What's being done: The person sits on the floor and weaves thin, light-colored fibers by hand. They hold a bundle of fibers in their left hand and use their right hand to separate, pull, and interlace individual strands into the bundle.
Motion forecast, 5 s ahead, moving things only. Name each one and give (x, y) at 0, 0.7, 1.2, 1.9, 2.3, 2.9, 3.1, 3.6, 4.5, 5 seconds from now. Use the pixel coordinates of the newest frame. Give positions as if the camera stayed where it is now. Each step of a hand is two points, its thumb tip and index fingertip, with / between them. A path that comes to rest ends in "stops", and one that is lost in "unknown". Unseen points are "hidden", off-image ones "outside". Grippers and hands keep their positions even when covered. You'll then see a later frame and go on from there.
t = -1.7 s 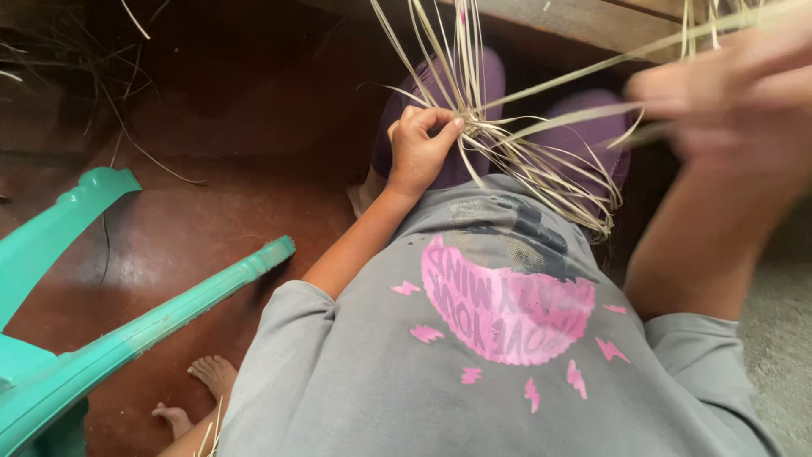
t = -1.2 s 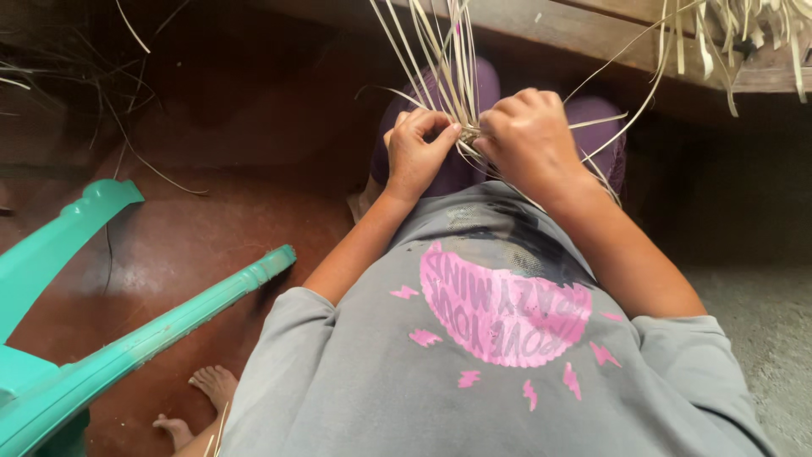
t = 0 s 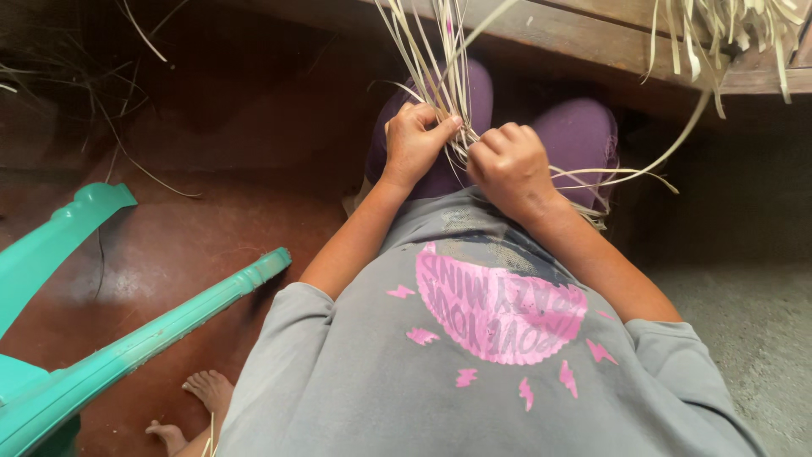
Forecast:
partly woven bundle of pale fibers: (464, 132) (478, 131) (481, 135) (494, 125) (488, 155) (473, 124) (469, 125) (469, 126) (455, 119) (452, 127)
left hand: (463, 121)/(444, 134) (477, 135)/(469, 127) unknown
right hand: (467, 148)/(478, 157) (463, 172)/(463, 171) (476, 156)/(486, 171) (496, 148)/(510, 169) (484, 177)/(504, 192) (472, 158)/(499, 162) (468, 169)/(496, 160) (464, 174)/(488, 164) (475, 126)/(469, 119) (468, 126)/(462, 116)

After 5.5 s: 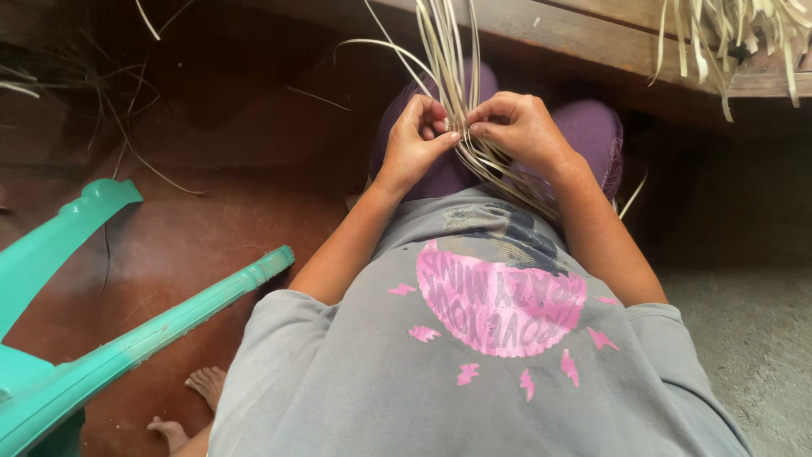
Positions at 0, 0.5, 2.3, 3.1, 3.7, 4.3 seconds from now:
partly woven bundle of pale fibers: (461, 131) (485, 133) (490, 139) stops
single long pale fiber strip: hidden (657, 32) hidden (561, 109) (561, 144) (364, 55)
left hand: (458, 137)/(444, 115) (464, 127)/(458, 131) (575, 81)/(609, 50) (556, 117)/(535, 127) (486, 128)/(493, 127) outside
right hand: (472, 133)/(469, 121) (651, 55)/(659, 60) (637, 32)/(642, 32) (580, 111)/(568, 111) (673, 142)/(656, 122) (599, 156)/(595, 161)

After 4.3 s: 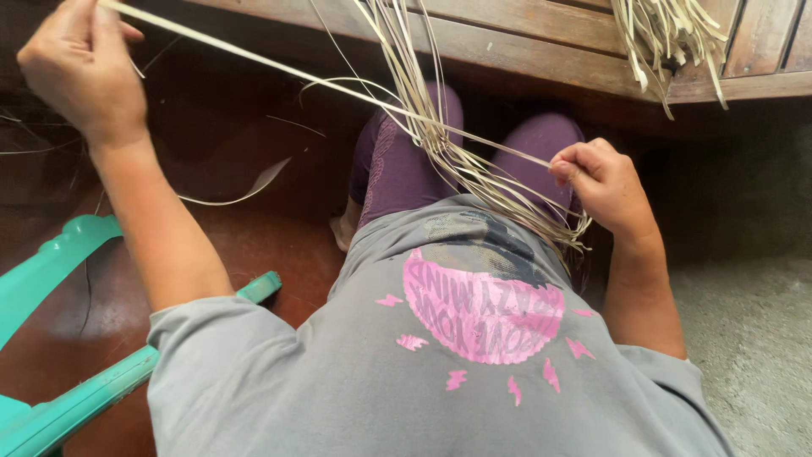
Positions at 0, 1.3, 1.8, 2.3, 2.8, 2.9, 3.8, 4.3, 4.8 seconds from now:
single long pale fiber strip: (330, 84) (395, 151) (408, 136) (537, 65) (555, 129) (609, 125) (531, 167) (559, 151) (512, 178)
left hand: (113, 22)/(125, 31) (253, 12)/(230, 10) unknown
right hand: (557, 164)/(554, 169) (548, 307)/(521, 295) (605, 276)/(577, 272) (559, 136)/(559, 132) (650, 123)/(669, 128) (739, 110)/(751, 116) (588, 160)/(579, 159) (693, 177)/(687, 151) (535, 189)/(528, 183)

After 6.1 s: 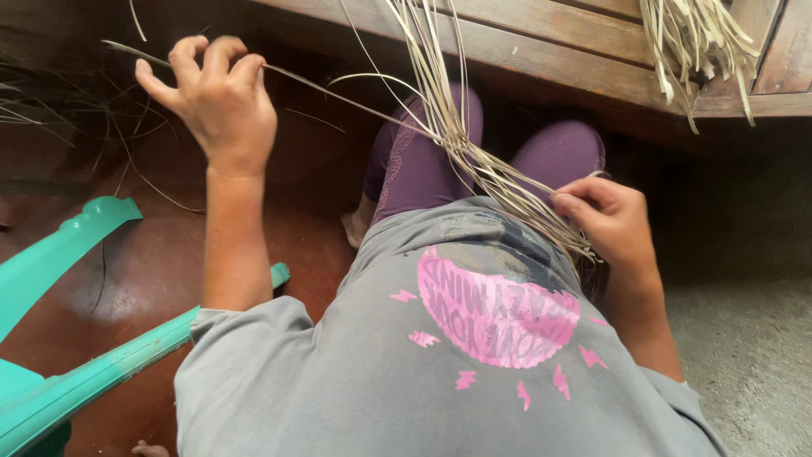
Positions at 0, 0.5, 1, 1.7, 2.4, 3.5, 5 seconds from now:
partly woven bundle of pale fibers: (458, 145) (458, 145) (458, 145) (458, 145) (458, 145) (458, 145) (439, 135)
single long pale fiber strip: (393, 119) (488, 202) (425, 150) (334, 140) (307, 174) (560, 155) (534, 122)
left hand: (267, 65)/(272, 65) (434, 157)/(444, 161) (418, 166)/(444, 177) (205, 27)/(196, 38) (169, 34)/(157, 45) (409, 157)/(413, 162) (432, 136)/(436, 140)
right hand: (557, 197)/(557, 202) (499, 199)/(494, 206) (499, 178)/(489, 171) (481, 254)/(479, 254) (510, 243)/(498, 239) (673, 138)/(642, 126) (443, 135)/(445, 132)

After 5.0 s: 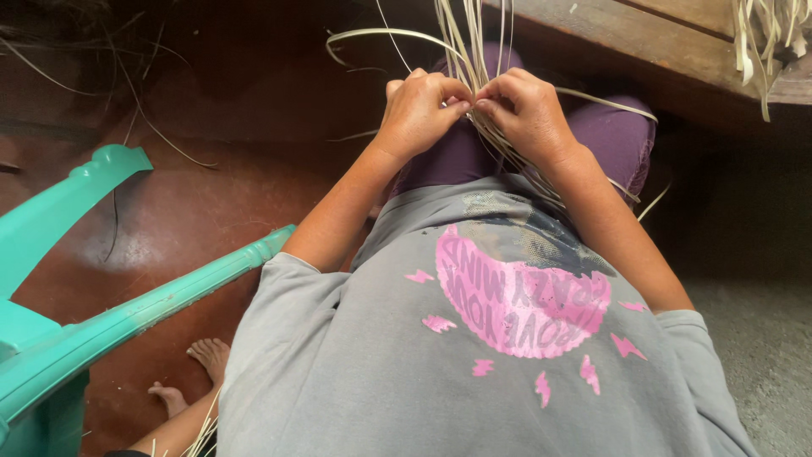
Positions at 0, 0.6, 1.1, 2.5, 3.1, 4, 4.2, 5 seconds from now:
partly woven bundle of pale fibers: (476, 104) (478, 113) (483, 122) (472, 120) (466, 119) (468, 124) (471, 124) (476, 132)
single long pale fiber strip: (586, 96) (586, 84) (570, 86) (591, 101) (585, 106) (457, 147) (455, 148) (538, 131)
left hand: (468, 105)/(471, 109) (465, 117)/(463, 117) (465, 121)/(468, 120) (464, 113)/(450, 130) (461, 117)/(451, 126) (457, 125)/(454, 133) (457, 121)/(457, 131) (464, 123)/(450, 135)
right hand: (480, 104)/(483, 101) (477, 113)/(485, 112) (478, 131)/(495, 141) (482, 123)/(486, 127) (470, 126)/(471, 122) (471, 137)/(480, 143) (471, 136)/(481, 142) (615, 127)/(638, 141)

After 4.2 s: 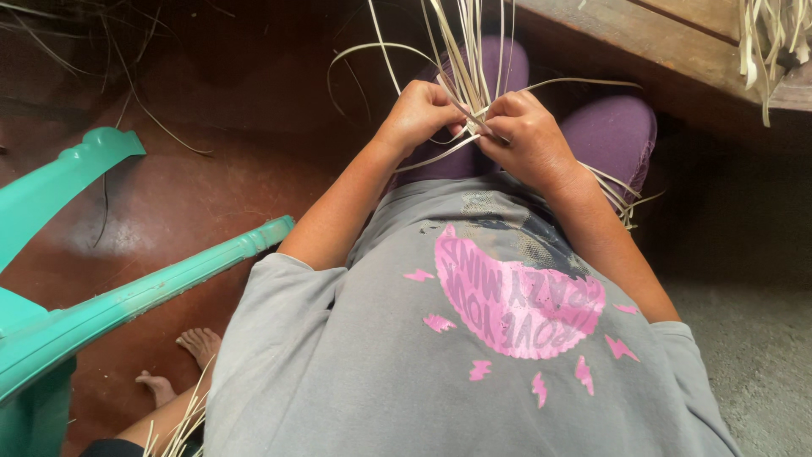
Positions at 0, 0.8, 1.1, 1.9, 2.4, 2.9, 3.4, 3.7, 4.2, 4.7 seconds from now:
partly woven bundle of pale fibers: (477, 121) (481, 128) (484, 129) (484, 125) (485, 134) (508, 134) (520, 120) (478, 161) (497, 125) (497, 115)
single long pale fiber strip: (461, 145) (554, 130) (671, 122) (653, 128) (650, 140) (675, 137) (679, 137) (667, 129) (664, 116) (662, 121)
left hand: (463, 117)/(463, 127) (469, 119)/(455, 131) (474, 125)/(459, 125) (476, 126)/(467, 130) (477, 128)/(470, 129) (497, 132)/(484, 135) (454, 96)/(421, 93) (510, 93)/(476, 20) (453, 26)/(443, 29) (476, 114)/(472, 106)
right hand: (476, 132)/(486, 139) (635, 128)/(657, 143) (597, 99)/(603, 120) (490, 117)/(493, 115) (485, 156)/(488, 157) (505, 156)/(504, 159) (502, 147)/(514, 158) (473, 186)/(496, 194) (492, 151)/(506, 156) (490, 144)/(506, 152)

